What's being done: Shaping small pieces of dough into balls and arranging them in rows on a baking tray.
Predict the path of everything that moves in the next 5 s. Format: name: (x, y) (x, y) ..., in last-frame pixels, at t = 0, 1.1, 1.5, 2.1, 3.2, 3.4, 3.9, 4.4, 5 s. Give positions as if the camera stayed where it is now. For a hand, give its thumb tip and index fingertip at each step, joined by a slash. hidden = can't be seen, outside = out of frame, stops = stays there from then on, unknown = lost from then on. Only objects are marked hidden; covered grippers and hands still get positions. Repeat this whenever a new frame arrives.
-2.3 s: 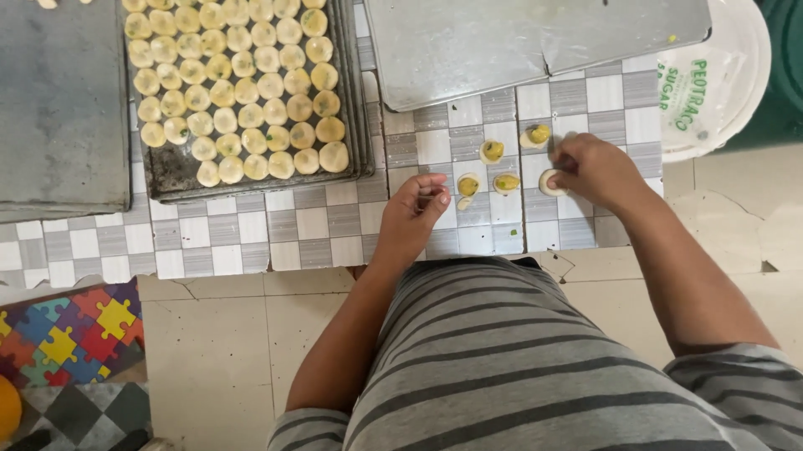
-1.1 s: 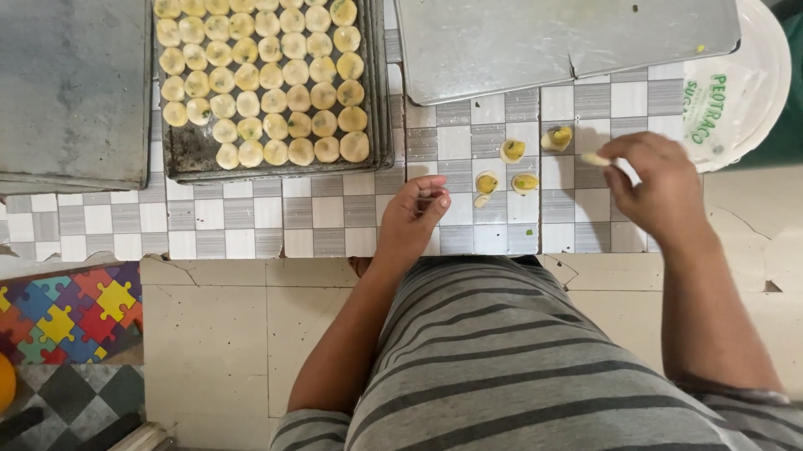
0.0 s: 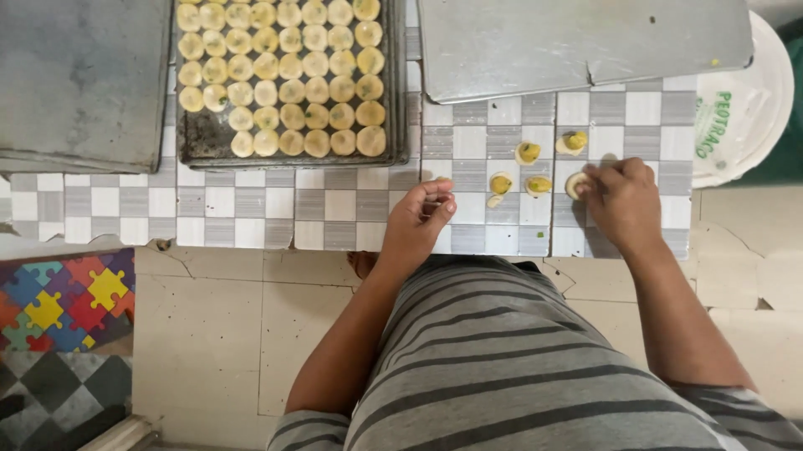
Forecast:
pale round dough piece: (577, 185) (225, 135) (232, 120) (229, 123) (222, 126) stops
dough piece with yellow filling: (572, 143) (572, 143) (572, 143) (572, 143) (572, 143) (570, 142) (564, 154) (601, 166) (568, 162)
left hand: (452, 203)/(452, 188) (206, 139)/(199, 126) (214, 117)/(212, 112) (232, 145)/(195, 106) (324, 160)/(312, 119) (374, 169)/(366, 129) (521, 184)/(533, 128) (593, 178)/(592, 152) (559, 178)/(558, 154)
right hand: (586, 186)/(588, 168) (271, 188)/(252, 156) (304, 204)/(300, 172) (307, 201)/(306, 169) (591, 140)/(599, 146) (574, 139)/(582, 142) (561, 161)/(565, 150) (594, 182)/(602, 148) (565, 164)/(581, 152)

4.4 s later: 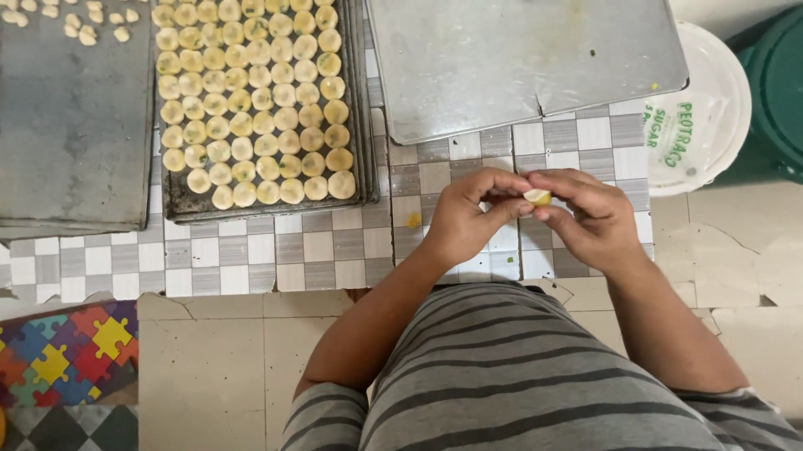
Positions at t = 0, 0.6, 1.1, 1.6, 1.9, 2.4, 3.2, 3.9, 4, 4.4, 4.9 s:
dough piece with yellow filling: (537, 197) (504, 197) (490, 208) (487, 214) (484, 196) (477, 210) (479, 214) (516, 216) (548, 200) stops
left hand: (533, 208)/(529, 184) (498, 212)/(493, 191) (490, 222)/(484, 191) (485, 222)/(476, 199) (483, 238)/(472, 190) (462, 212)/(470, 183) (472, 217)/(482, 203) (485, 196)/(504, 216) (480, 206)/(500, 214) (449, 211)/(472, 215) (440, 215)/(461, 219)
right hand: (534, 212)/(535, 180) (503, 198)/(515, 186) (493, 209)/(497, 189) (491, 230)/(500, 185) (505, 189)/(493, 182) (492, 209)/(478, 202) (488, 221)/(488, 210) (515, 225)/(517, 206) (547, 204)/(558, 197) (538, 213)/(557, 166) (551, 161)/(568, 121)

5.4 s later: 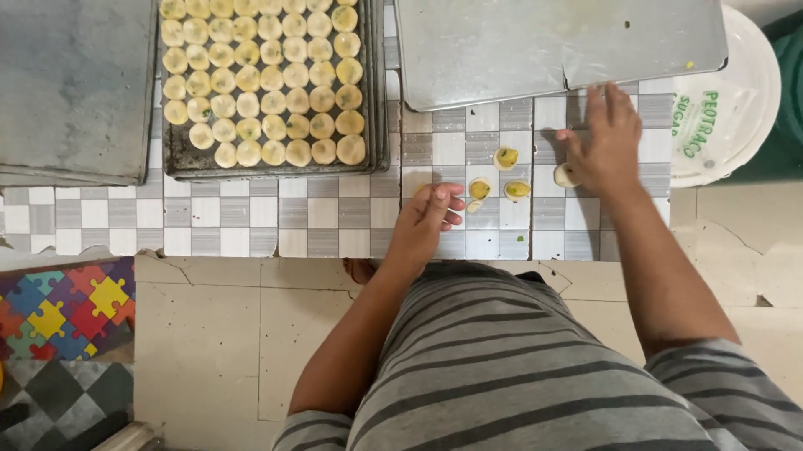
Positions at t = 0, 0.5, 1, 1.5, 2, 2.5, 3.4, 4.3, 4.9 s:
dough piece with yellow filling: (566, 175) (564, 174) (562, 179) (359, 175) (167, 151) (202, 157) stops
left hand: (441, 188)/(462, 192) (444, 183)/(457, 182) (412, 197)/(420, 188) (293, 197)/(315, 181) (168, 155)/(160, 138) (208, 163)/(200, 148) (249, 204)/(202, 146) (243, 201)/(201, 145) (241, 188)/(216, 146)
right hand: (560, 131)/(592, 86) (572, 177)/(579, 152) (563, 181)/(564, 177) (369, 190)/(355, 179) (285, 199)/(265, 180) (286, 204)/(274, 179) (285, 214)/(273, 189) (306, 216)/(297, 189) (310, 224)/(301, 197)

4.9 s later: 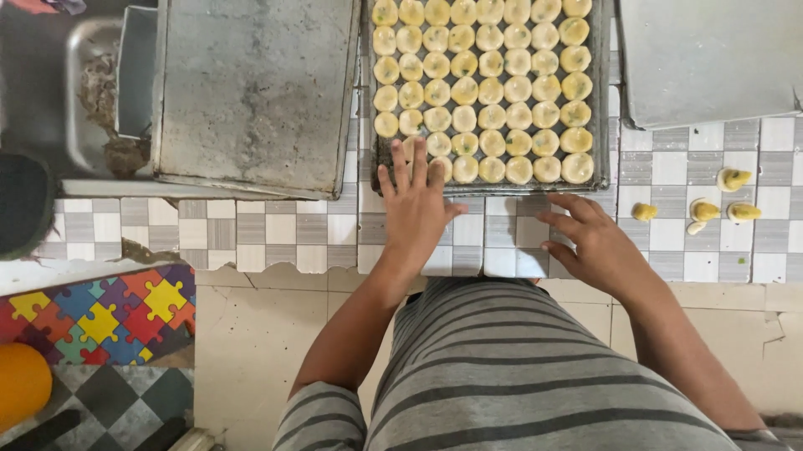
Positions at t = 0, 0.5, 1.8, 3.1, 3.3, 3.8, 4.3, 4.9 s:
pale round dough piece: (385, 98) (385, 98) (385, 98) (385, 98) (385, 98) (390, 97) (406, 96) (641, 137)
left hand: (466, 208)/(440, 163) (475, 182)/(440, 136) (446, 154)/(409, 117) (363, 104)/(356, 78) (370, 99)/(367, 81) (388, 100)/(377, 96) (399, 89)/(389, 88) (611, 129)/(603, 118)
right hand: (546, 246)/(538, 219) (556, 248)/(548, 221) (553, 248)/(543, 218) (690, 240)/(693, 206) (684, 239)/(687, 206) (681, 249)/(684, 217) (673, 249)/(678, 217) (663, 227)/(668, 188)

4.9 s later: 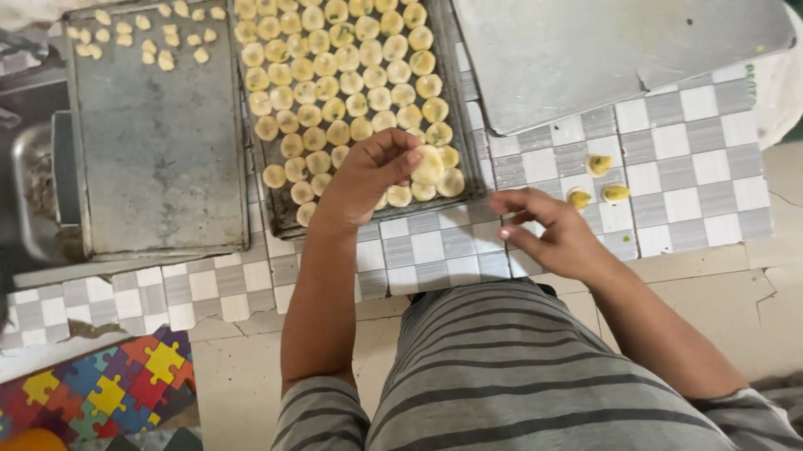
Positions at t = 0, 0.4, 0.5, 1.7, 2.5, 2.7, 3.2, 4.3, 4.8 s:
dough piece with yellow filling: (598, 164) (598, 164) (598, 164) (598, 164) (598, 164) (598, 164) (594, 163) (651, 155) (601, 175)
pale round dough piece: (427, 164) (257, 150) (251, 150) hidden hidden hidden (273, 153) stops
left hand: (420, 157)/(419, 147) (257, 143)/(252, 141) (248, 144)/(240, 143) (294, 168)/(265, 140) (295, 143)/(260, 110) (328, 163)/(297, 123) (471, 203)/(450, 155) (651, 177)/(650, 157) (604, 193)/(592, 174)
right hand: (498, 231)/(491, 197) (531, 241)/(526, 216) (522, 243)/(519, 217) (451, 248)/(450, 224) (493, 247)/(494, 223) (578, 217)/(584, 199) (601, 167)/(601, 156) (650, 165)/(651, 131) (600, 191)/(593, 154)

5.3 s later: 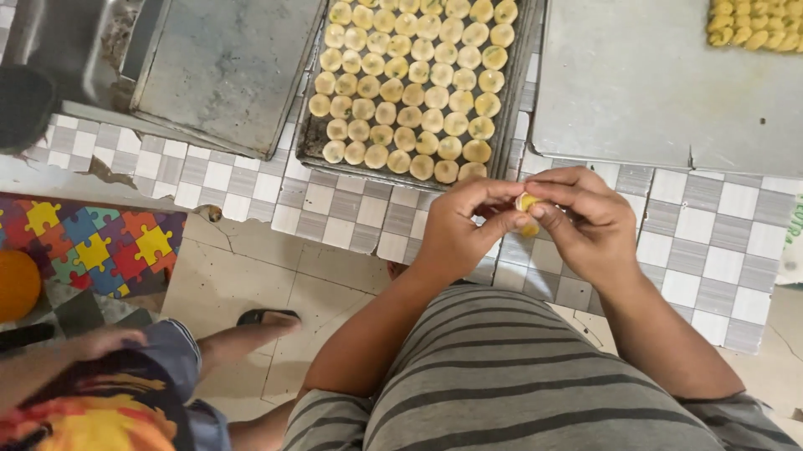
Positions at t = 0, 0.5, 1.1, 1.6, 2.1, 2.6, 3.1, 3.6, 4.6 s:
dough piece with yellow filling: (527, 202) (475, 196) (444, 181) (442, 169) (427, 174) (430, 181) (512, 186) (628, 202) hidden
left hand: (527, 217)/(522, 184) (484, 203)/(481, 176) (447, 183)/(445, 163) (424, 183)/(428, 150) (422, 179)/(426, 160) (422, 173)/(430, 174) (471, 180)/(480, 182) (509, 196)/(515, 199) (528, 223)/(534, 222)
right hand: (524, 204)/(527, 186) (497, 198)/(477, 195) (467, 180)/(445, 168) (453, 172)/(443, 147) (424, 179)/(408, 141) (407, 199)/(414, 158) (505, 189)/(511, 181) (602, 222)/(644, 177) (608, 168)/(639, 120)

